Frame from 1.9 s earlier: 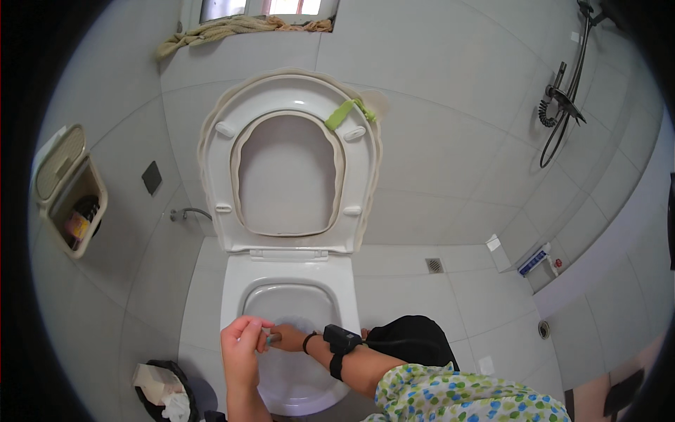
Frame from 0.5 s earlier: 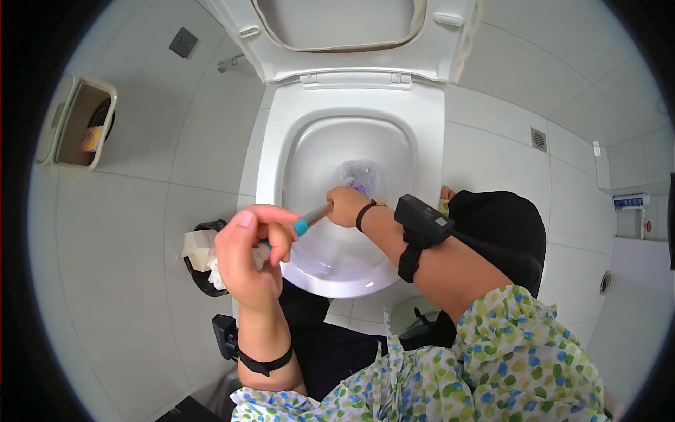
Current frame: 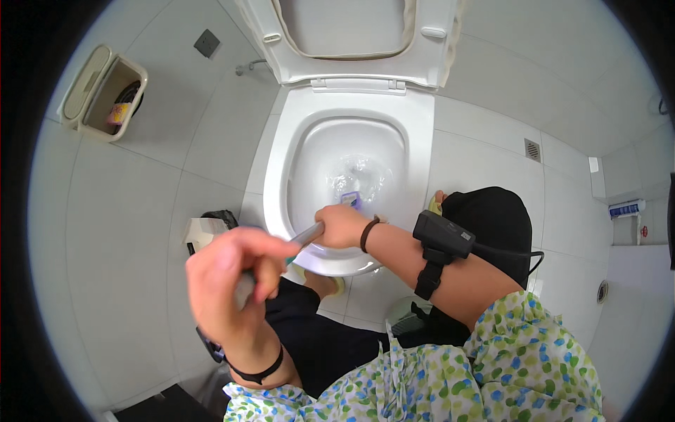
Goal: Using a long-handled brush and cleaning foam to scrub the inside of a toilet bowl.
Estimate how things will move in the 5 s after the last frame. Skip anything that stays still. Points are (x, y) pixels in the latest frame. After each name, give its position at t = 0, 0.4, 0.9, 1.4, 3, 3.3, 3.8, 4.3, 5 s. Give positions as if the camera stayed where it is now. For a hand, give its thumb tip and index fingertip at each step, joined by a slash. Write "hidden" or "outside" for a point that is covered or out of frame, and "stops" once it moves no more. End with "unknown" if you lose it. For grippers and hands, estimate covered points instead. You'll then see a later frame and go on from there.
long-handled brush with purple head: (313, 232) (294, 254) (335, 242) (294, 227) hidden (304, 253) (358, 146) (305, 288) (314, 176)
left hand: (225, 256)/(290, 254) (256, 412)/(297, 371) (285, 385)/(321, 359) (281, 358)/(305, 329) (187, 122)/(211, 83) (123, 126)/(163, 76) (291, 172)/(310, 153) (122, 246)/(158, 187) (248, 209)/(267, 192)
right hand: (310, 240)/(323, 235) (298, 246)/(298, 243) (342, 234)/(347, 233) (312, 220)/(314, 218) (327, 200)/(330, 188) (323, 219)/(336, 214) (333, 208)/(335, 199) (328, 247)/(344, 237) (342, 208)/(340, 201)

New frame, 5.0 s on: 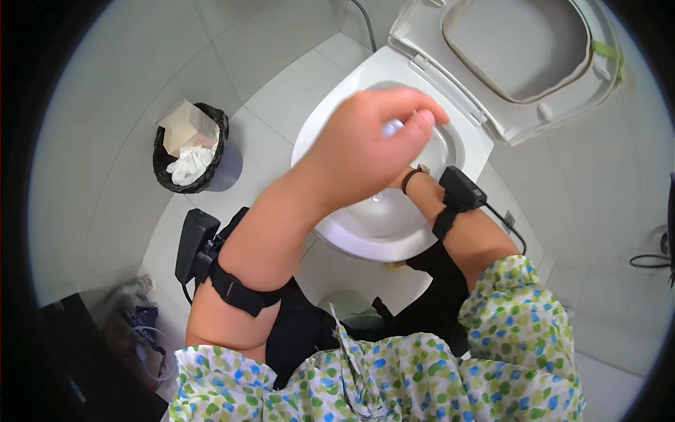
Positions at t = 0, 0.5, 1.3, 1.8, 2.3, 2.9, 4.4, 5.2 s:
long-handled brush with purple head: (391, 130) (355, 188) (434, 150) (372, 179) (385, 164) (479, 142) hidden (393, 162)
right hand: (363, 170)/(361, 163) (308, 184)/(316, 182) (406, 141)/(407, 138) (343, 178)/(344, 176) (365, 159)/(361, 160) (407, 119)/(407, 121) (401, 120)/(400, 115) (365, 158)/(366, 159)

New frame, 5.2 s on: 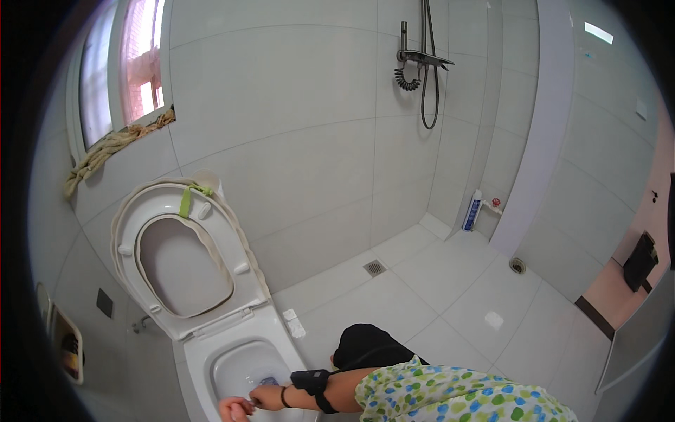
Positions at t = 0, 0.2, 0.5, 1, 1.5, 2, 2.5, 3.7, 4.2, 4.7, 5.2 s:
long-handled brush with purple head: (256, 399) (249, 403) (241, 420) (262, 390) (308, 411) (271, 399) outside (264, 413) outside (302, 414) (279, 398)
left hand: (236, 401)/(245, 399) (219, 403)/(228, 399) (178, 419)/(188, 404) (259, 410)/(264, 401) (397, 419)/(357, 371) (302, 394)/(288, 391) (350, 421)/outside (285, 397)/(280, 400) (374, 416)/(345, 412) (376, 413)/(340, 395) (316, 393)/(304, 384)
right hand: (255, 406)/(257, 405) (253, 405)/(254, 403) outside/(250, 421) (274, 411)/(277, 412) (309, 418)/(314, 412) (277, 401)/(278, 395) outside (275, 406)/(260, 405) outside/(302, 421) (314, 410)/(303, 404) (290, 393)/(283, 392)

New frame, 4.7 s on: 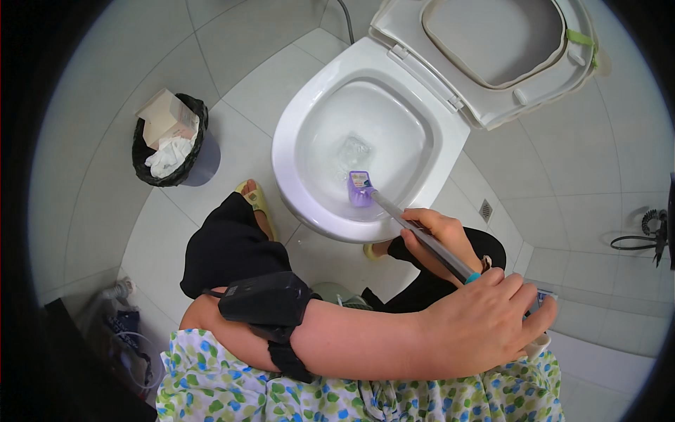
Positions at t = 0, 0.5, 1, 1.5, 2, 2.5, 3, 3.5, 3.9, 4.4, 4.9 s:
long-handled brush with purple head: (422, 234) (398, 185) (361, 203) (431, 175) (439, 297) (408, 196) (412, 162) (440, 202) (420, 185) (447, 203) (461, 229)
left hand: (517, 342)/(540, 300) (477, 249)/(486, 231) (473, 244)/(442, 223) (495, 350)/(459, 320) unknown
right hand: (406, 235)/(406, 218) (390, 187)/(385, 178) (333, 201)/(347, 187) (346, 128)/(358, 140) (334, 285)/(345, 270) (343, 178)/(357, 179) (351, 140)/(364, 144) (388, 177)/(401, 183) (373, 169)/(378, 169) (400, 177)/(409, 186) (413, 196)/(425, 207)

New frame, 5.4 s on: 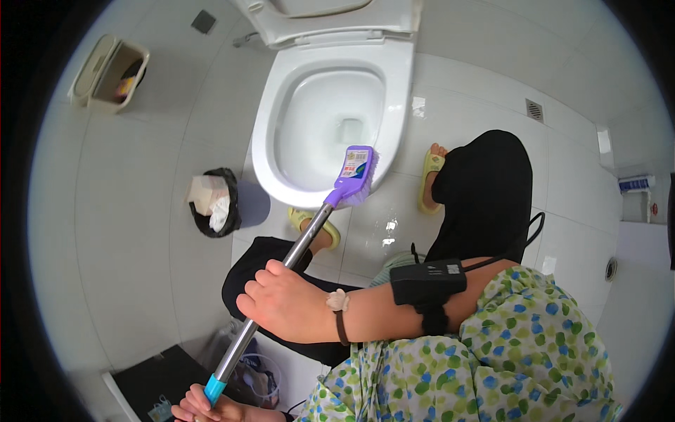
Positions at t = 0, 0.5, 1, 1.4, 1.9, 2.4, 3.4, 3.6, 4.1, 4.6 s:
long-handled brush with purple head: (281, 272) (229, 281) (252, 231) (317, 155) (268, 189) (274, 171) (303, 165) (314, 171) (294, 150) (292, 184)
left hand: (173, 420)/outside (200, 415)/(211, 412) (151, 329)/(175, 310) (282, 150)/(299, 153) (199, 193)/(218, 197) (206, 171)/(219, 178) (251, 196)/(269, 189) (290, 189)/(297, 191) (205, 250)/(229, 244) (245, 245)/(256, 226)
right hand: (258, 310)/(261, 306) (228, 290)/(230, 287) (250, 235)/(244, 221) (306, 164)/(308, 160) (273, 205)/(274, 196) (274, 190)/(272, 179) (315, 175)/(316, 170) (318, 176)/(316, 170) (298, 148)/(302, 143) (296, 202)/(293, 187)

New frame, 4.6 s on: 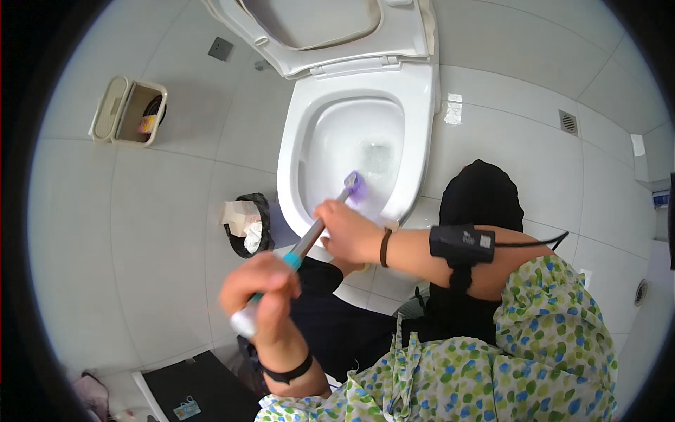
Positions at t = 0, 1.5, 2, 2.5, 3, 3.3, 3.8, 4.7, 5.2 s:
long-handled brush with purple head: (317, 227) (322, 217) (320, 192) (313, 237) (317, 218) (336, 226) (333, 276) (269, 272) (293, 229)
left hand: (270, 301)/(280, 282) (251, 271)/(283, 246) (236, 210)/(275, 189) (178, 315)/(222, 281) (230, 383)/(244, 371) (234, 379)/(249, 370) (246, 420)/(253, 415) (280, 415)/(281, 393) (248, 378)/(257, 356)
right hand: (326, 235)/(322, 221) (316, 229)/(324, 214) (322, 211)/(323, 190) (310, 239)/(325, 234) (296, 225)/(319, 216) (314, 241)/(336, 232) (307, 319)/(322, 308) (259, 280)/(267, 272) (280, 220)/(293, 214)

